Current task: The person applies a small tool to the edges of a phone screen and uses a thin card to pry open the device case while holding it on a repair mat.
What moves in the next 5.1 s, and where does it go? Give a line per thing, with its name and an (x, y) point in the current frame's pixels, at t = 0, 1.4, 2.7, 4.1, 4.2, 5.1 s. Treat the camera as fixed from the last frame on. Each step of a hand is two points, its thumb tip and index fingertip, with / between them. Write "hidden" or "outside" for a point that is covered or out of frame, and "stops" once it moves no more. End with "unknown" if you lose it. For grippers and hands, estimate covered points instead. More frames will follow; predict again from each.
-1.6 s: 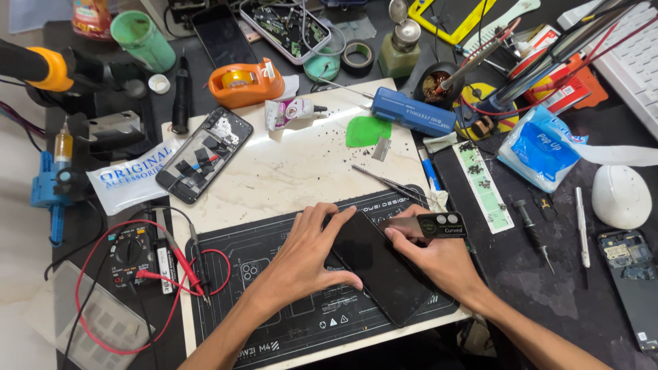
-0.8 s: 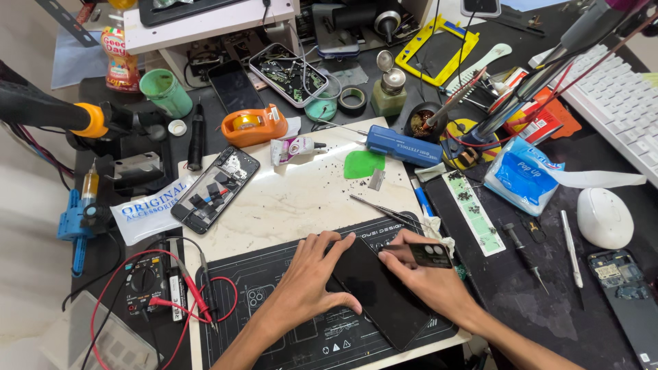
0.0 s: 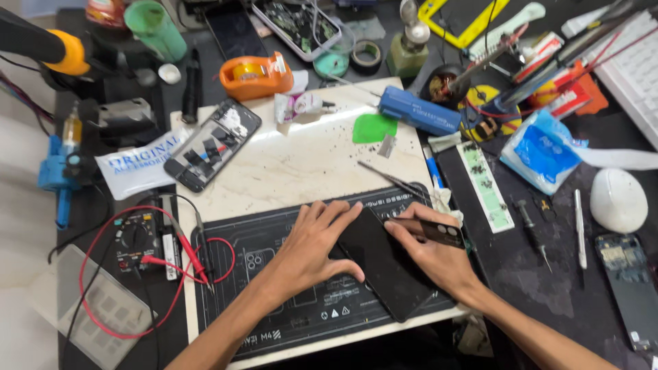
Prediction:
thin metal pry card with black label: (427, 230) (411, 217) (432, 247) (414, 205) (414, 202) (411, 194)
left hand: (360, 282)/(355, 207) (360, 281)/(373, 234) (359, 280)/(371, 236) (361, 281)/(374, 238) (361, 282)/(374, 240) (365, 288)/(346, 220)
right hand: (389, 227)/(396, 230) (377, 212)/(383, 214) (399, 242)/(405, 248) (375, 210)/(384, 214) (374, 209)/(381, 215) (376, 210)/(378, 207)

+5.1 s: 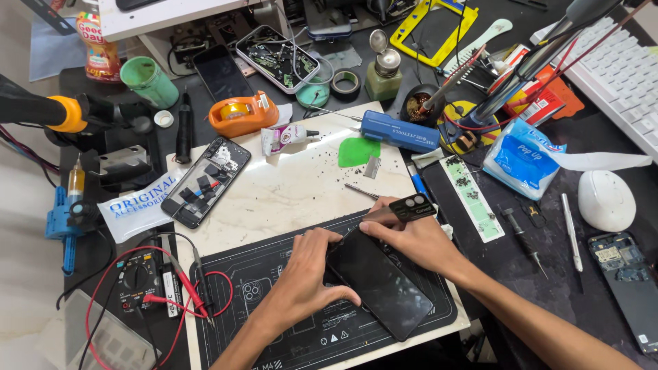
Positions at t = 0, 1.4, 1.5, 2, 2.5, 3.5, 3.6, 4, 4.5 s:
black smartphone: (379, 284) (408, 270) (409, 269) (408, 270) (408, 271) (399, 267) (391, 264) (380, 259) (374, 257)
thin metal pry card with black label: (401, 211) (442, 206) (442, 206) (442, 206) (442, 206) (442, 206) (442, 206) (441, 198) (431, 192)
left hand: (360, 308)/(338, 241) (380, 224)/(387, 219) (380, 225)/(386, 219) (380, 225)/(387, 219) (379, 225)/(386, 219) (373, 223)/(380, 216) (369, 220)/(378, 214) (374, 219)/(375, 217) (355, 205)/(369, 200)
right hand: (366, 230)/(368, 226) (587, 201)/(609, 183) (588, 203)/(610, 184) (583, 199)/(606, 179) (583, 201)/(605, 181) (441, 225)/(417, 230) (432, 225)/(411, 226) (410, 211)/(399, 208) (390, 208)/(387, 207)

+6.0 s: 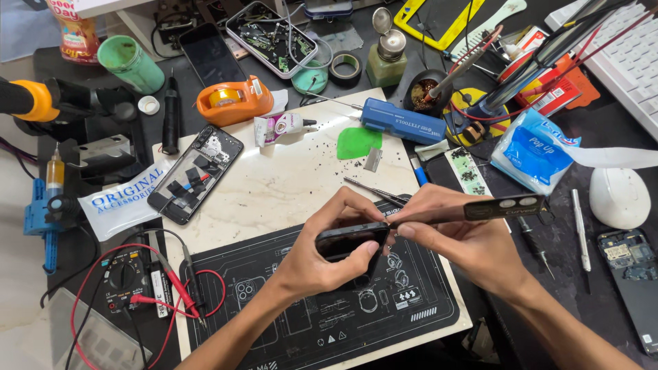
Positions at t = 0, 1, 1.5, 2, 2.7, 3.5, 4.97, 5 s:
black smartphone: (353, 255) (349, 267) (349, 268) (350, 268) (351, 259) (342, 255) stops
thin metal pry card with black label: (468, 211) (452, 221) (446, 215) (440, 209) (444, 206) (436, 201) (409, 189) (408, 188)
left hand: (373, 249)/(375, 220) (373, 240)/(372, 225) (374, 240)/(372, 228) (374, 237)/(372, 223) (367, 233)/(369, 217) (365, 231)/(364, 216) (361, 226)/(355, 217) (360, 226)/(355, 217)
right hand: (407, 233)/(395, 219) (395, 226)/(390, 213) (392, 226)/(387, 215) (389, 222)/(384, 212) (389, 218)/(381, 208) (378, 216)/(372, 202) (360, 212)/(353, 198) (359, 212)/(353, 198)

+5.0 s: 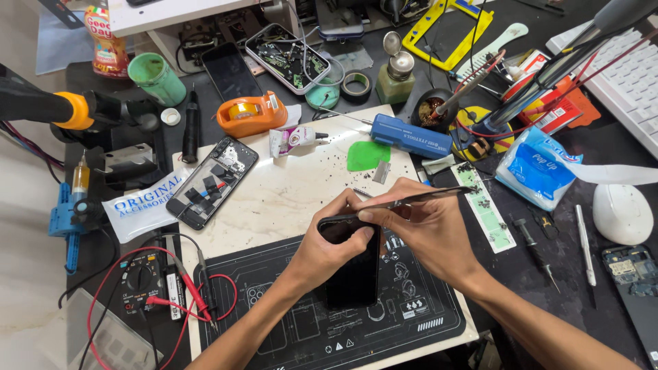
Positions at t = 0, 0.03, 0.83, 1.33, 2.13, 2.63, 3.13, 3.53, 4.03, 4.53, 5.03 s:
black smartphone: (352, 262) (352, 262) (353, 259) (350, 256) (349, 249) (346, 248) (345, 245) (341, 238) (342, 237) stops
thin metal pry card with black label: (416, 197) (416, 196) (426, 187) (434, 184) (426, 184) (428, 196) (425, 192) (419, 194) (436, 197) (431, 201) (427, 225)
left hand: (370, 231)/(365, 223) (370, 231)/(365, 223) (371, 231)/(366, 200) (367, 229)/(367, 201) (361, 220)/(360, 200) (360, 217)/(360, 198) (359, 214)/(360, 199) (350, 204)/(350, 192) (353, 208)/(351, 193) (356, 213)/(356, 197) (358, 211)/(358, 197)
right hand: (370, 217)/(364, 204) (369, 218)/(364, 204) (379, 212)/(370, 205) (389, 213)/(379, 206) (377, 208)/(371, 198) (373, 207)/(369, 201) (375, 206)/(370, 200) (368, 207)/(366, 201) (383, 199)/(382, 190) (379, 205)/(371, 193) (372, 207)/(375, 197)

